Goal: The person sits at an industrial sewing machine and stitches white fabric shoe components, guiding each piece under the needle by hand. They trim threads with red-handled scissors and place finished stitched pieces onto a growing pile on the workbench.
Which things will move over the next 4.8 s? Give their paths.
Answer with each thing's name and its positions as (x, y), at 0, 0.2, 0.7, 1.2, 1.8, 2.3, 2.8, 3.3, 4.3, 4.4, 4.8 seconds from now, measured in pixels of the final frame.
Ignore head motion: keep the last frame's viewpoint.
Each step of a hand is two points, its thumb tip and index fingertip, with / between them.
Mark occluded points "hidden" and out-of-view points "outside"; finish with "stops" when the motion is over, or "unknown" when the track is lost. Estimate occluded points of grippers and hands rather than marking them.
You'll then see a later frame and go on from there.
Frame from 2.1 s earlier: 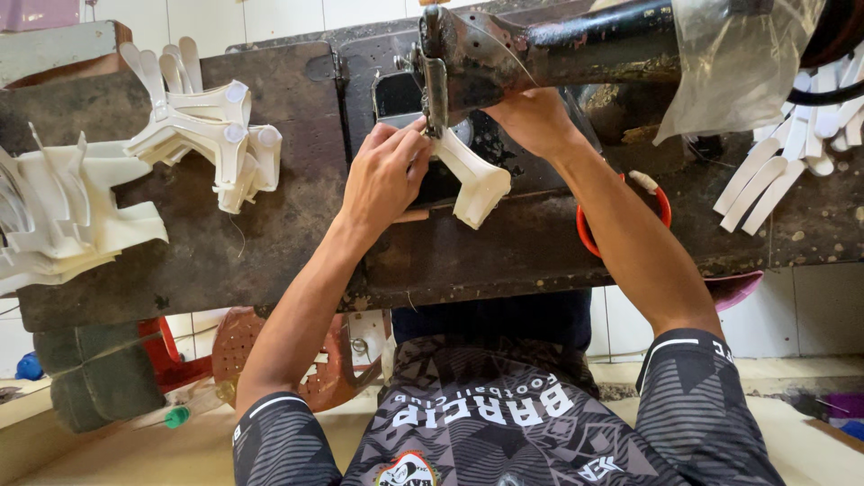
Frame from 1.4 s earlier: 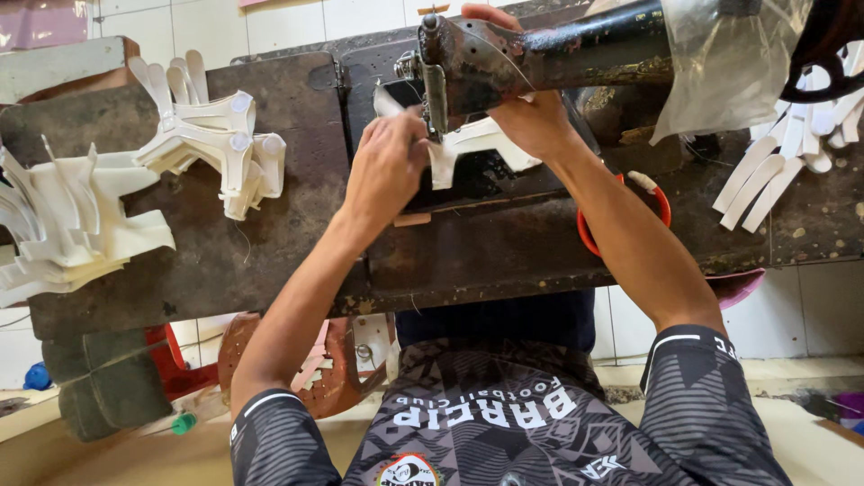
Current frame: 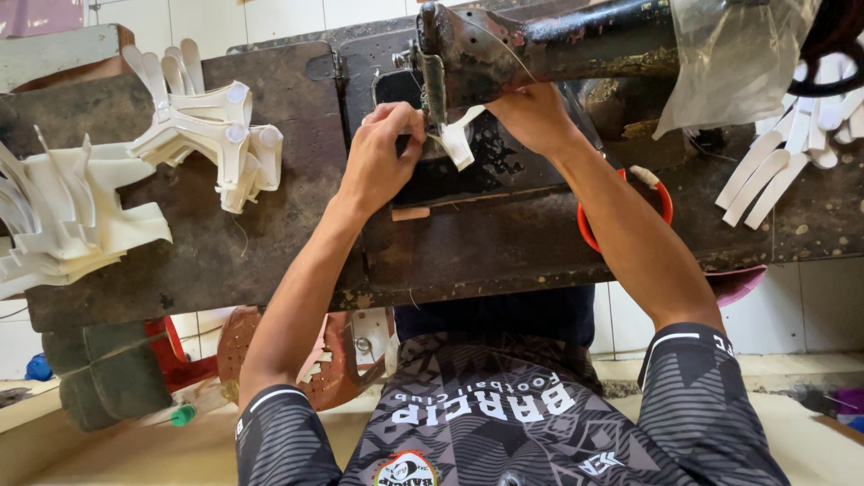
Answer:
white Y-shaped fabric shoe piece: (456, 135) (458, 134) (416, 111) (410, 96) (407, 68) (398, 37) (390, 34) (375, 63) (360, 196) (407, 245) (466, 234)
left hand: (415, 140)/(414, 132) (417, 136)/(414, 130) (438, 158)/(419, 119) (434, 168)/(422, 115) (430, 163)/(422, 114) (433, 149)/(428, 113) (432, 140)/(433, 113) (430, 140)/(424, 117) (427, 169)/(418, 144) (430, 173)/(422, 145) (449, 181)/(437, 149)
right hand: (471, 86)/(465, 80) (474, 89)/(468, 81) (485, 117)/(471, 113) (467, 163)/(455, 149) (469, 161)/(455, 148) (483, 106)/(484, 100) (469, 96)/(465, 89) (474, 98)/(464, 88) (474, 108)/(469, 100) (474, 107)/(473, 108) (474, 104)/(479, 110)

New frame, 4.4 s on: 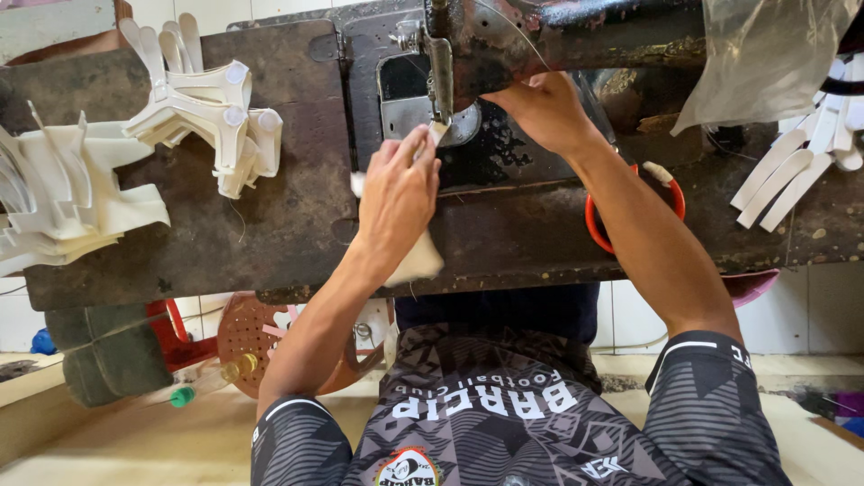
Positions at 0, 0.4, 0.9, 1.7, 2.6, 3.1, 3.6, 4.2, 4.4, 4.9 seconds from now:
white Y-shaped fabric shoe piece: (409, 236) (470, 227) (476, 215) (473, 174) (471, 155) (471, 151) (460, 158) (422, 203) (396, 157) (377, 125)
black sewing machine handwheel: (849, 40) (849, 40) (849, 40) (849, 40) outside outside outside outside outside outside
left hand: (435, 163)/(428, 133) (454, 171)/(443, 138) (449, 181)/(442, 144) (443, 147)/(414, 105) (437, 128)/(410, 106) (431, 131)/(406, 129) (428, 160)/(410, 169) (385, 205)/(372, 219) (370, 164)/(345, 162) (446, 166)/(435, 151)
right hand: (483, 94)/(482, 96) (483, 91)/(488, 97) (474, 151)/(458, 136) (492, 146)/(482, 133) unknown

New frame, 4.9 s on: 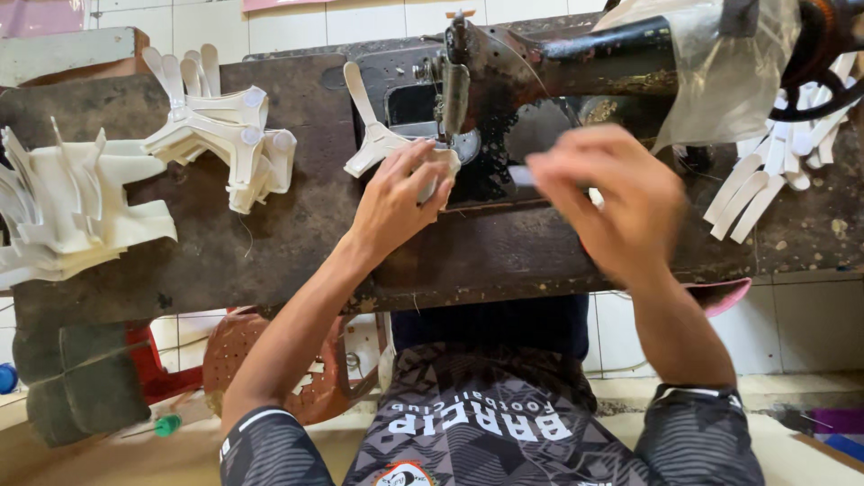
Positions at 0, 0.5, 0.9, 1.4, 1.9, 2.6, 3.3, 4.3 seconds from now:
white Y-shaped fabric shoe piece: (387, 144) (392, 146) (392, 145) (392, 125) (405, 98) (379, 119) (431, 188) (481, 160)
black sewing machine handwheel: (823, 51) (823, 51) (823, 51) (815, 43) (806, 70) stops
left hand: (450, 182)/(440, 169) (449, 189)/(443, 176) (445, 189)/(452, 156) (442, 178)/(454, 146) (428, 171)/(434, 153) (440, 173)/(438, 151) (436, 161)/(427, 135) (444, 176)/(426, 145)
right hand: (549, 187)/(552, 184) (465, 153)/(474, 141) (469, 163)/(482, 152) (845, 37)/(830, 41) (484, 102)/(475, 84) (491, 110)/(485, 88) (488, 109)/(477, 94) (480, 176)/(484, 150)

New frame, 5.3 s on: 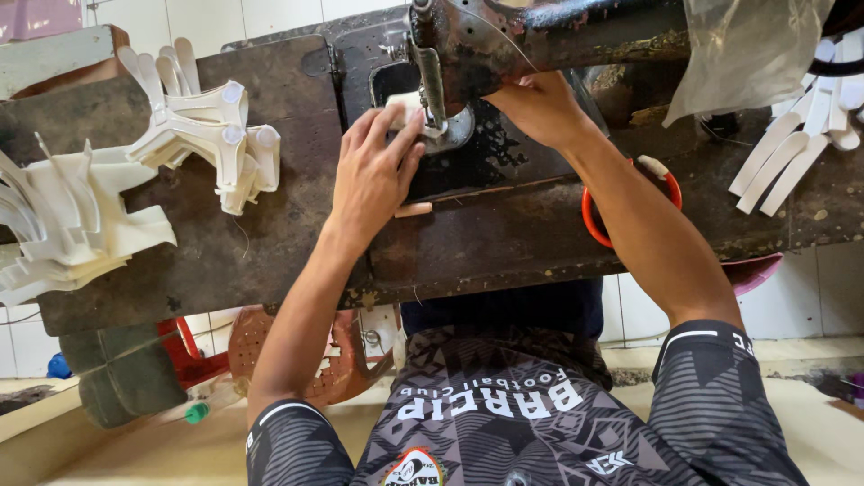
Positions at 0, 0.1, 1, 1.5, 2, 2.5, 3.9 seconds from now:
white Y-shaped fabric shoe piece: (408, 113) (409, 103) (391, 160) (375, 122) (368, 87) (373, 84) (388, 69)
black sewing machine handwheel: (844, 30) (844, 30) (844, 30) (844, 30) (841, 19) outside hidden
left hand: (421, 148)/(420, 115) (423, 157)/(417, 124) (461, 164)/(433, 144) (439, 154)/(419, 118) (430, 134)/(412, 110) (418, 146)/(403, 126) (303, 299)/(278, 311)
right hand: (480, 83)/(469, 72) (478, 85)/(468, 73) (476, 87)/(470, 85) (478, 98)/(484, 101) (841, 10)/(833, 3) outside (295, 233)/(290, 220)

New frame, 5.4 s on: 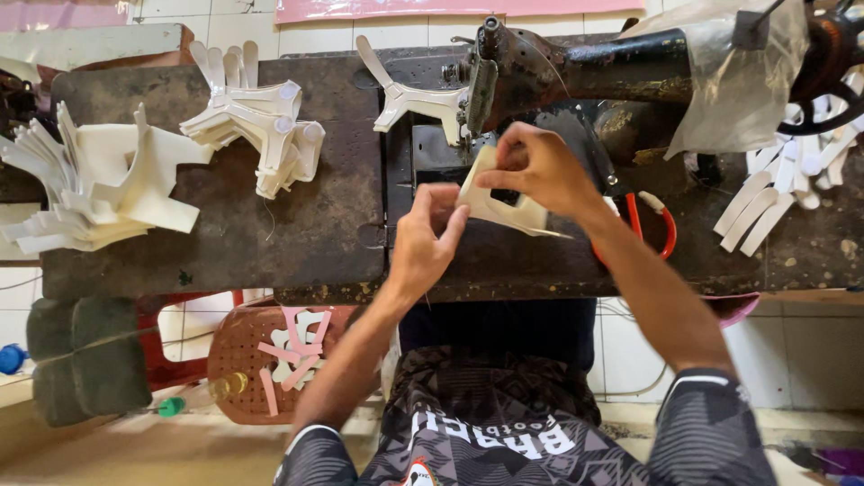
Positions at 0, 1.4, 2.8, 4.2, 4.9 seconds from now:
white Y-shaped fabric shoe piece: (419, 103) (419, 103) (430, 53) (246, 121) (246, 121)
white Y-shaped fabric shoe piece: (497, 203) (497, 183) (503, 159) (503, 159) (510, 137)
red-handled scissors: (625, 205) (625, 205) (631, 202) (617, 201) (653, 183)
left hand: (467, 209)/(461, 190) (466, 189)/(467, 177) (435, 100)/(443, 86) (391, 131)/(391, 122) (478, 158)/(485, 135)
right hand: (481, 183)/(499, 164) (505, 93)/(516, 42) (599, 212)/(621, 176) (612, 213)/(639, 182) (494, 155)/(499, 137)

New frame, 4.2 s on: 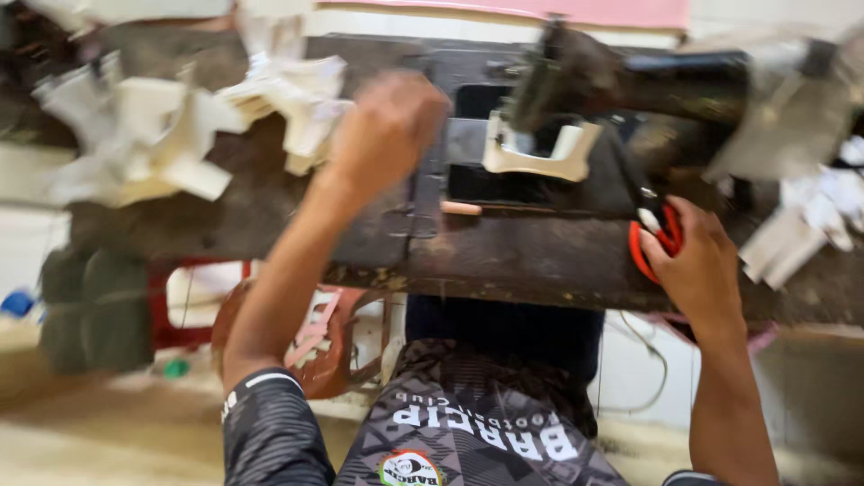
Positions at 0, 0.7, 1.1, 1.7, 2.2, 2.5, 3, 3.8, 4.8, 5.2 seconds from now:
white Y-shaped fabric shoe piece: (537, 159) (549, 140) (563, 142) (533, 174) (532, 170) (530, 172) (525, 180) (514, 176) (518, 159) (513, 156)
red-handled scissors: (649, 216) (696, 198) stops
left hand: (431, 120)/(433, 111) (513, 158)/(523, 135) (545, 162)/(554, 133) (529, 198)/(541, 169) (527, 195)/(542, 164) (521, 192)/(537, 165) (500, 190)/(514, 172) (506, 199)/(512, 180) (494, 177)/(518, 157) (490, 170)/(506, 154)
right hand: (640, 229)/(672, 200) (529, 156)/(536, 139) (541, 158)/(547, 149) (561, 127)/(564, 126) (549, 135)/(552, 145) (548, 140)/(563, 161) (544, 136)/(545, 134) (528, 206)/(529, 192) (537, 188)/(537, 172) (531, 193)/(526, 177)

